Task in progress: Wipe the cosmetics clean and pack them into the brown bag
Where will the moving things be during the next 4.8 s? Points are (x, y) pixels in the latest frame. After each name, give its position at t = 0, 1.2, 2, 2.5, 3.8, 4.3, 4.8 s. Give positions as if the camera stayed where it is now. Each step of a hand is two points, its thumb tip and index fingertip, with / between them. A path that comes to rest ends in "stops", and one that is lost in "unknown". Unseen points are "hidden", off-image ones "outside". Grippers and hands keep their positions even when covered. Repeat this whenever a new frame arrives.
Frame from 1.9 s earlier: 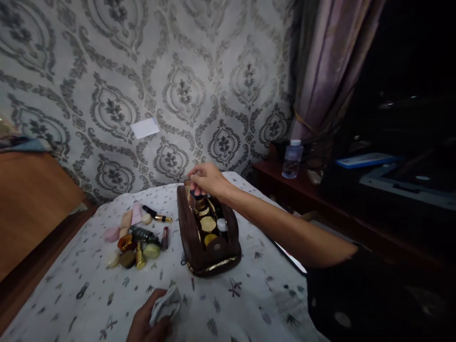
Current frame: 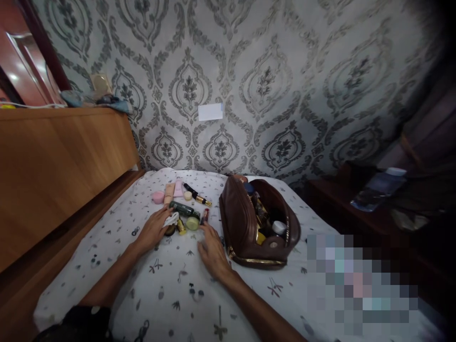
white wipe cloth: (172, 219) (162, 203) hidden hidden (178, 233) (166, 245) hidden
slim black cosmetic tube: (190, 190) (190, 190) (190, 190) (191, 193) (192, 220) (188, 253) (181, 250)
left hand: (167, 223)/(174, 213) (159, 207)/(167, 195) (189, 190)/(197, 190) (188, 187)/(193, 190) (182, 232)/(188, 221) (168, 236)/(171, 221) (196, 261)/(201, 243)
right hand: (201, 243)/(197, 227) (204, 232)/(200, 225) (203, 234)/(200, 223) (204, 234)/(201, 221) (200, 225)/(200, 215) (196, 263)/(193, 254) (194, 261)/(191, 253)

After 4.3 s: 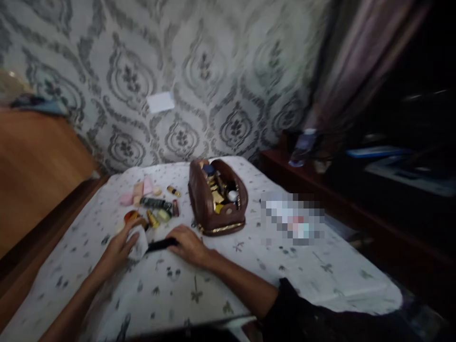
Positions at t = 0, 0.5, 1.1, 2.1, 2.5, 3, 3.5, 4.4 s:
white wipe cloth: (138, 243) hidden hidden (125, 250) (125, 247) (144, 244) (144, 252) hidden
slim black cosmetic tube: (161, 244) (152, 243) (157, 245) (146, 249) (145, 247) (149, 238) (152, 247) (136, 265)
left hand: (137, 235)/(140, 220) (168, 248)/(171, 230) (135, 252)/(144, 234) (125, 231)/(127, 245) (120, 230)/(127, 244) (144, 227)/(151, 228) (150, 255)/(150, 255) (150, 259)/(155, 243)
right hand: (169, 250)/(165, 243) (169, 248)/(165, 243) (167, 248)/(163, 242) (159, 248)/(162, 252) (159, 252)/(162, 252) (159, 261)/(162, 260) (159, 248)/(158, 244) (162, 261)/(162, 261)

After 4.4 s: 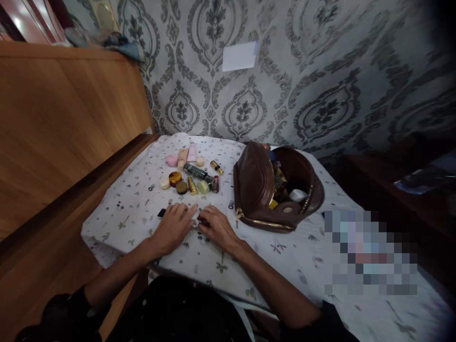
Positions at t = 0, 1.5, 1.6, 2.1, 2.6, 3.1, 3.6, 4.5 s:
white wipe cloth: hidden hidden (183, 218) (163, 210) (180, 214) hidden hidden hidden
left hand: (189, 218)/(195, 206) (184, 228)/(196, 217) (180, 224)/(191, 214) (159, 215)/(166, 206) (175, 219)/(185, 209) (167, 214)/(175, 206) (163, 212)/(170, 204) (165, 208)/(170, 200)

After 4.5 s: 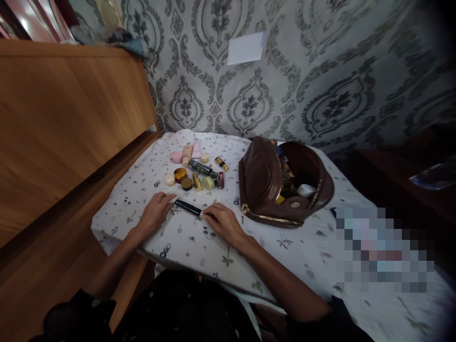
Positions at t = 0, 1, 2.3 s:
white wipe cloth: hidden (190, 196) (196, 215)
slim black cosmetic tube: (188, 208) (197, 202) (214, 195)
left hand: (172, 203)/(176, 196) (194, 200)/(199, 192) (209, 210)/(206, 201)
right hand: (204, 214)/(202, 216) (203, 210)/(206, 215) (218, 207)/(222, 201)

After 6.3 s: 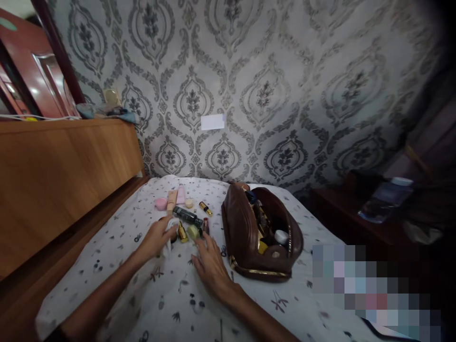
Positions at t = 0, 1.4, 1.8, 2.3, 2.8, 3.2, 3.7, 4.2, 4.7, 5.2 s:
white wipe cloth: (172, 224) (156, 271) (158, 308) (170, 256) (167, 251) (158, 259) (161, 246) (167, 252) (163, 261) (168, 260)
pale pink tube with silver cap: (181, 195) (167, 255) (177, 289) (175, 287) (170, 274) (172, 270) (173, 270) (181, 276) (179, 267) (183, 264)
left hand: (177, 224)/(177, 225) (176, 267)/(163, 266) (170, 280)/(165, 275) (174, 255)/(178, 246) (170, 252)/(172, 254) (165, 237)/(161, 255) (164, 243)/(163, 252) (168, 250)/(173, 233) (160, 234)/(177, 238) (185, 264)/(186, 254)
right hand: (197, 256)/(194, 242) (195, 254)/(191, 239) (181, 275)/(178, 265) (170, 311)/(174, 273) (173, 291)/(175, 277) (174, 285)/(173, 268) (171, 283)/(170, 266) (175, 269)/(173, 263) (179, 266)/(175, 273) (172, 281)/(174, 275)

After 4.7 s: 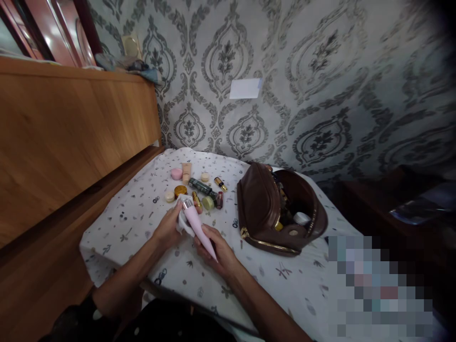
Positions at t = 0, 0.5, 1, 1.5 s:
white wipe cloth: (184, 220) (190, 221) (191, 233) (194, 240)
pale pink tube with silver cap: (198, 228) (201, 226) (186, 228) (172, 229)
left hand: (183, 198)/(196, 204) (207, 226)/(205, 218) (187, 237)/(192, 222) (181, 243)/(196, 233)
right hand: (200, 226)/(194, 232) (191, 237)/(192, 234) (194, 237)/(193, 227) (196, 241)/(195, 235)

